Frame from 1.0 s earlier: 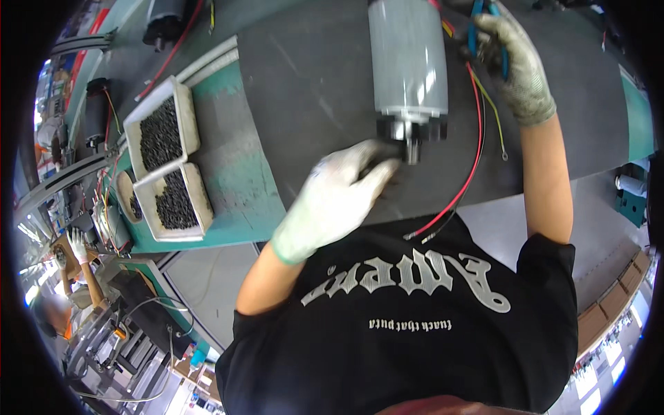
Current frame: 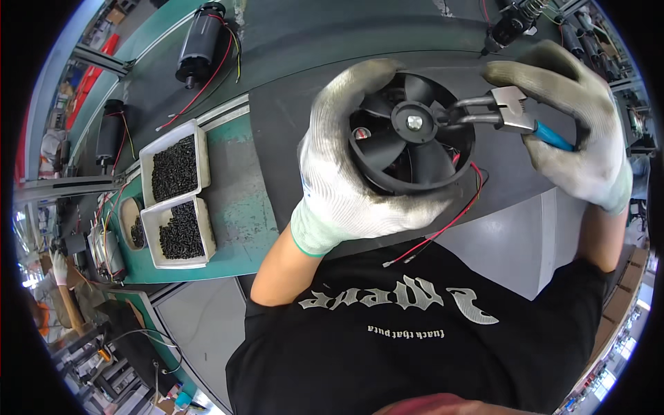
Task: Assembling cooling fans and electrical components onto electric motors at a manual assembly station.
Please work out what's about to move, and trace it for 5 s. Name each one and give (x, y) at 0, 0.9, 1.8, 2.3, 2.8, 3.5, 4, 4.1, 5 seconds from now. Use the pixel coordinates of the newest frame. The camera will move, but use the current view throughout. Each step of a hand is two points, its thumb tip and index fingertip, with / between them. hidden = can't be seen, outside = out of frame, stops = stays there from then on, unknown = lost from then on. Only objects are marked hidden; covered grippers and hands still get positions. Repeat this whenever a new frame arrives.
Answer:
grey cylindrical motor with black fan: (413, 133) (413, 185) (400, 199) (457, 98) outside outside stops
blue-handled pliers: (514, 112) (504, 71) (483, 124) stops
grey cylindrical motor with black fan: (200, 44) (200, 44) (200, 44) (200, 44) (200, 44) (200, 44) (195, 39) (208, 32) (309, 109)
left hand: (431, 188)/(382, 65) (424, 235)/(411, 167) (398, 257)/(388, 131) (400, 204)/(337, 105) (285, 238)/(280, 229) (279, 242)/(273, 232) (276, 237)/(273, 229) (275, 238)/(271, 230) (165, 168)/(159, 165)
right hand: (548, 155)/(504, 68) (508, 84)/(489, 37) (424, 271)/(415, 198) (393, 186)/(415, 126) outside (194, 75)/(206, 58) (207, 62)/(217, 61) (231, 50)/(248, 47) (342, 186)/(348, 195)

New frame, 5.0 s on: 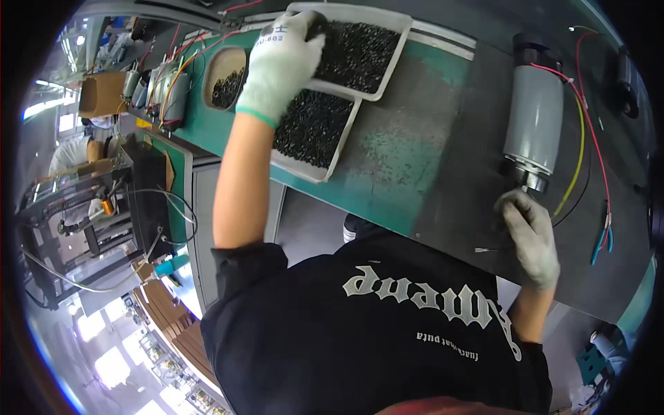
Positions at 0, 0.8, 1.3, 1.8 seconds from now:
pneumatic screwdriver with orange hose: hidden hidden (617, 242) (589, 271)
left hand: (326, 36)/(316, 28) (333, 33)/(328, 31) (527, 173)/(544, 172) (528, 220)/(526, 232)

